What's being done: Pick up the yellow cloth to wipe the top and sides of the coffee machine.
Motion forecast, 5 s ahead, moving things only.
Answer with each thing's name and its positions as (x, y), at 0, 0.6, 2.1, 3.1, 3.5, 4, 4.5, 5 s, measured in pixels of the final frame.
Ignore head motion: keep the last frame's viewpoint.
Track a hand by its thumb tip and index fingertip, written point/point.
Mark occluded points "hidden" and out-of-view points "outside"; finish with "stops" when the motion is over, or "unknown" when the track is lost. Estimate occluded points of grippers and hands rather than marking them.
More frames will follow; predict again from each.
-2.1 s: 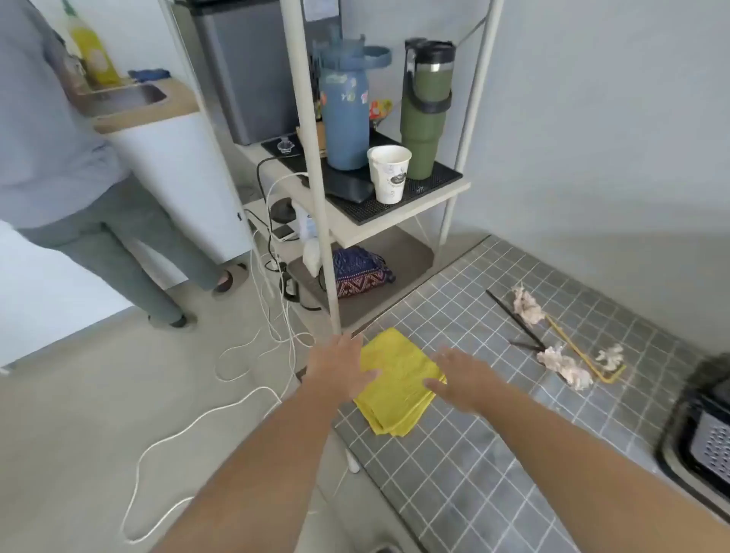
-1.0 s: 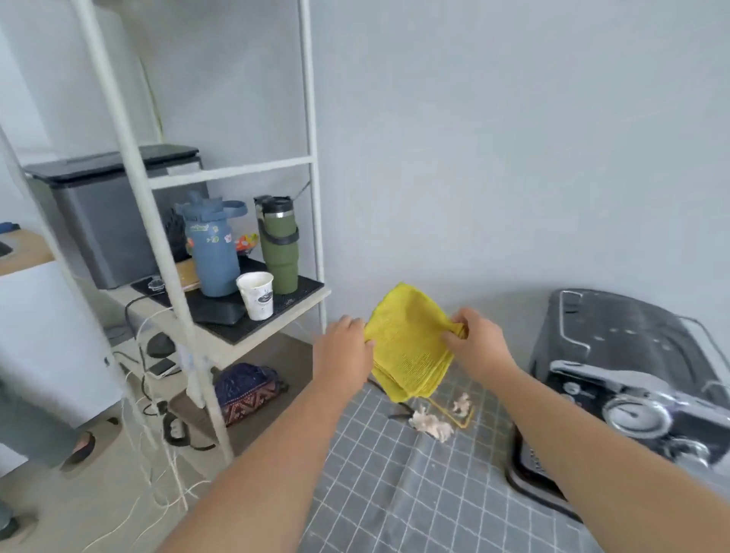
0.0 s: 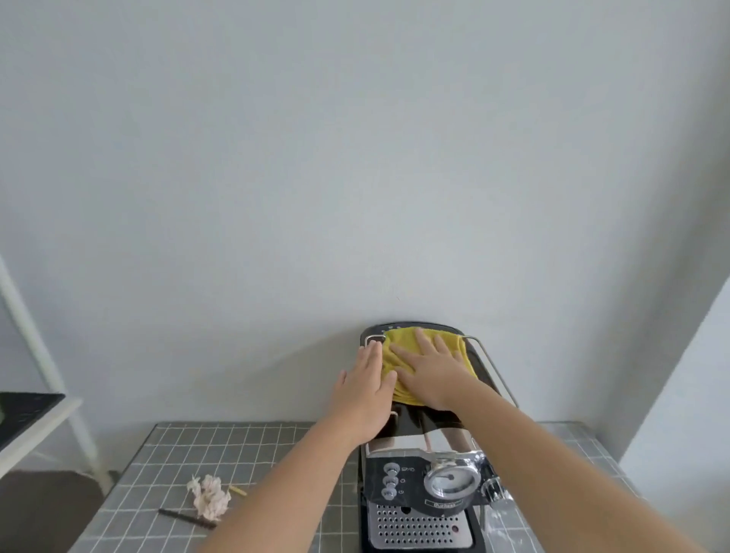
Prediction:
yellow cloth: (424, 359) (423, 382) (429, 386) (426, 333) (402, 336) (401, 334) (404, 338) (426, 339)
left hand: (391, 366)/(378, 335) (381, 372)/(378, 339) (382, 370)/(378, 338) (377, 361)/(374, 328) (376, 359)/(374, 326) (372, 368)/(363, 333) stops
right hand: (391, 365)/(389, 340) (401, 396)/(380, 370) (406, 393)/(388, 366) (402, 330)/(429, 317) (391, 336)/(369, 326) (384, 336)/(368, 324) (384, 336)/(375, 325) (396, 331)/(412, 320)

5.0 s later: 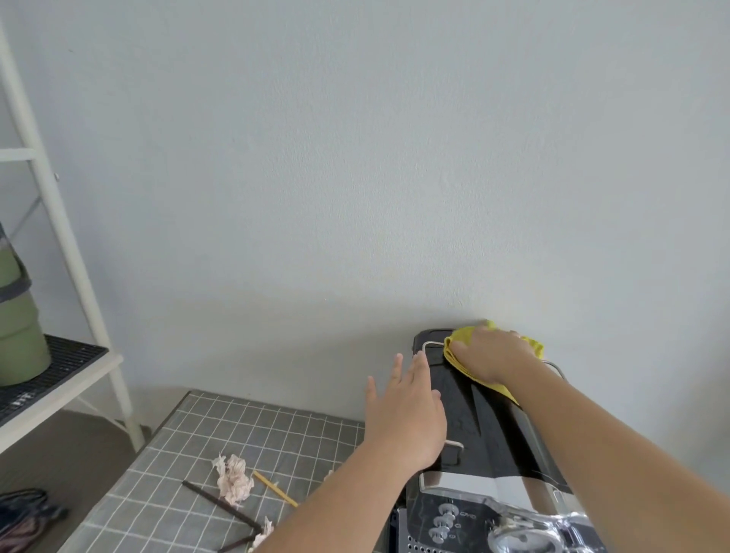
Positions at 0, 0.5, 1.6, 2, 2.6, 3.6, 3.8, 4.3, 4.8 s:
yellow cloth: (490, 356) (467, 353) (497, 406) (513, 426) (506, 393) (492, 364) (493, 410) (516, 440) (514, 406)
left hand: (430, 384)/(421, 345) (431, 382)/(423, 343) (429, 377)/(428, 342) (451, 371)/(435, 334) (454, 353)/(436, 331) (431, 356)/(427, 335) (444, 358)/(439, 331) (445, 361)/(441, 337) (428, 378)/(434, 338)
right hand: (457, 340)/(474, 330) (453, 352)/(423, 344) (462, 404)/(431, 375) (470, 425)/(471, 375) (467, 387)/(461, 351) (462, 361)/(467, 336) (454, 413)/(428, 382) (491, 440)/(481, 392) (487, 393)/(526, 371)

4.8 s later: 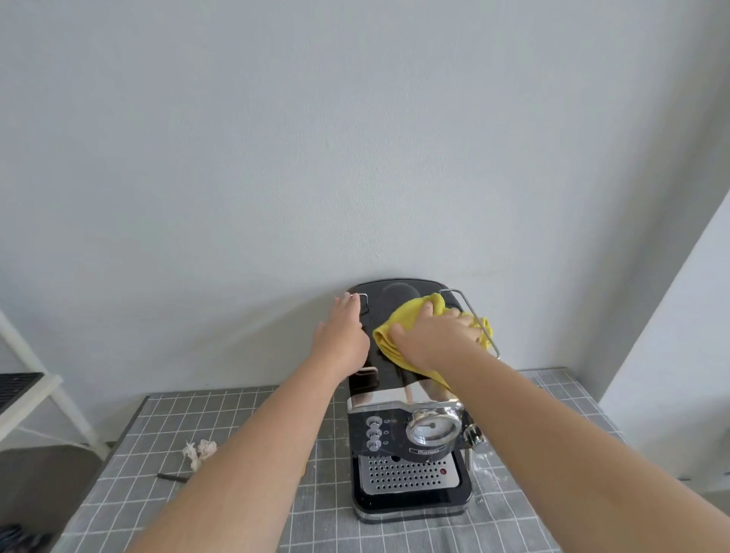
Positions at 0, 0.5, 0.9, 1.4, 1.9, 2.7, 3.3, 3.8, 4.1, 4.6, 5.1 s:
yellow cloth: (424, 331) (421, 358) (392, 296) (419, 355) (435, 388) (476, 334) (479, 341) (544, 351) (507, 381) (491, 384) (459, 343)
left hand: (350, 325)/(352, 290) (353, 320)/(353, 291) (352, 323)/(353, 292) (349, 320)/(350, 291) (350, 320)/(352, 295) (439, 322)/(418, 300) (437, 322)/(419, 299) (452, 299)/(429, 280) (451, 310)/(439, 286) (456, 285)/(446, 278) (454, 285)/(444, 275)
right hand: (399, 324)/(434, 300) (380, 365)/(367, 330) (370, 292)/(365, 278) (386, 359)/(384, 323) (401, 386)/(396, 349) (469, 318)/(457, 302) (476, 347)/(455, 323) (551, 321)/(533, 295) (515, 368)/(487, 338) (498, 358)/(487, 338) (467, 320)/(454, 306)

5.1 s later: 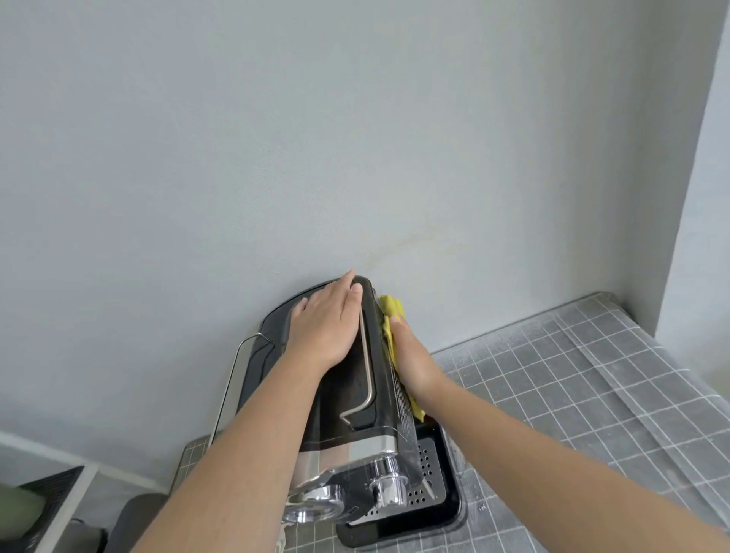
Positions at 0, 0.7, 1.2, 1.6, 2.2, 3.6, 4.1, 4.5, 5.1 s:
yellow cloth: (395, 342) (386, 329) (391, 337) (390, 343) (402, 361) (432, 405) (409, 365) (394, 347) (379, 341)
left hand: (351, 284)/(352, 267) (358, 289)/(356, 282) (356, 290)/(357, 282) (357, 290)/(357, 280) (357, 289)/(359, 279) (361, 288)/(361, 279) (356, 288)/(358, 278) (355, 285)/(358, 279) (325, 296)/(335, 288)
right hand: (391, 314)/(385, 294) (380, 305)/(376, 282) (385, 327)/(383, 296) (388, 327)/(387, 295) (398, 334)/(391, 309) (427, 364)/(418, 357) (399, 326)/(385, 313) (380, 305)/(374, 281) (367, 317)/(348, 303)

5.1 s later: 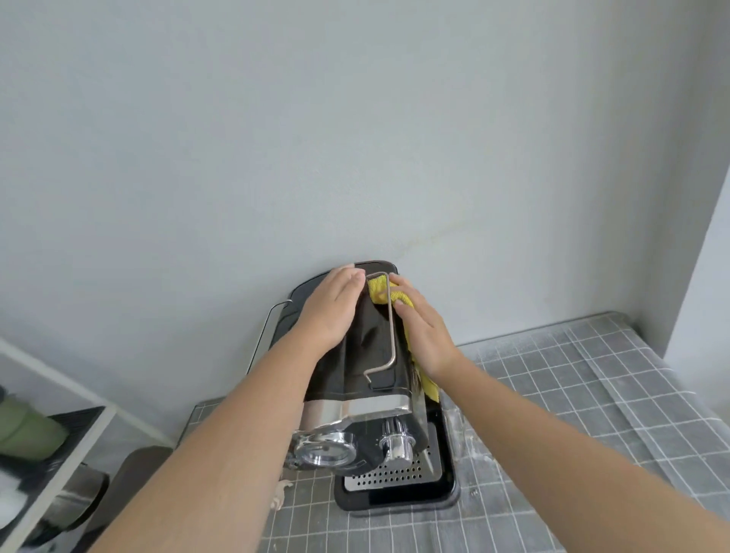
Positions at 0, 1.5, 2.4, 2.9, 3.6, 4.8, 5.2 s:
yellow cloth: (401, 319) (315, 306) (278, 344) (275, 360) (271, 346) (260, 361) (268, 384)
left hand: (358, 273)/(366, 269) (263, 348)/(268, 314) (253, 427)/(258, 384) (262, 439)/(227, 389) (263, 447)/(213, 410) (275, 480)/(232, 412) (273, 471)/(238, 401)
right hand: (393, 298)/(379, 281) (288, 325)/(286, 314) (257, 361)/(277, 355) (267, 391)/(290, 382) (267, 414)/(297, 389) (270, 404)/(292, 396) (269, 446)/(301, 434)

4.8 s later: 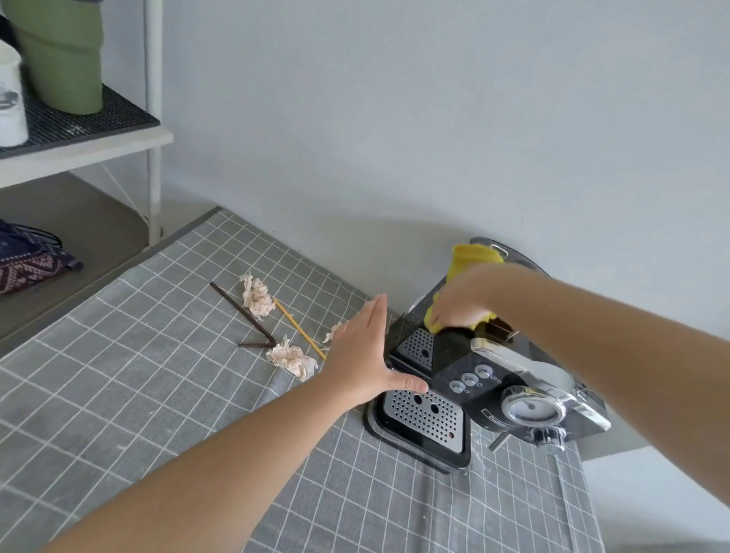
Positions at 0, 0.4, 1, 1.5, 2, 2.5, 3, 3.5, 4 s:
yellow cloth: (465, 280) (462, 305) (485, 263) (488, 248) (475, 276) (490, 278) (470, 298) (480, 345) (459, 327)
left hand: (429, 386)/(385, 289) (435, 378)/(393, 284) (477, 373)/(444, 312) (466, 365)/(447, 321) (427, 289)/(424, 269) (486, 272)/(481, 256) (477, 294)/(469, 268) (483, 349)/(475, 305) (464, 335)/(461, 301)
right hand: (450, 321)/(461, 329) (442, 356)/(448, 362) (465, 278)/(464, 289) (456, 276)/(455, 283) (454, 270)/(437, 275) (512, 272)/(502, 247) (513, 263)/(502, 243) (510, 265)/(503, 245) (493, 274)/(493, 243)

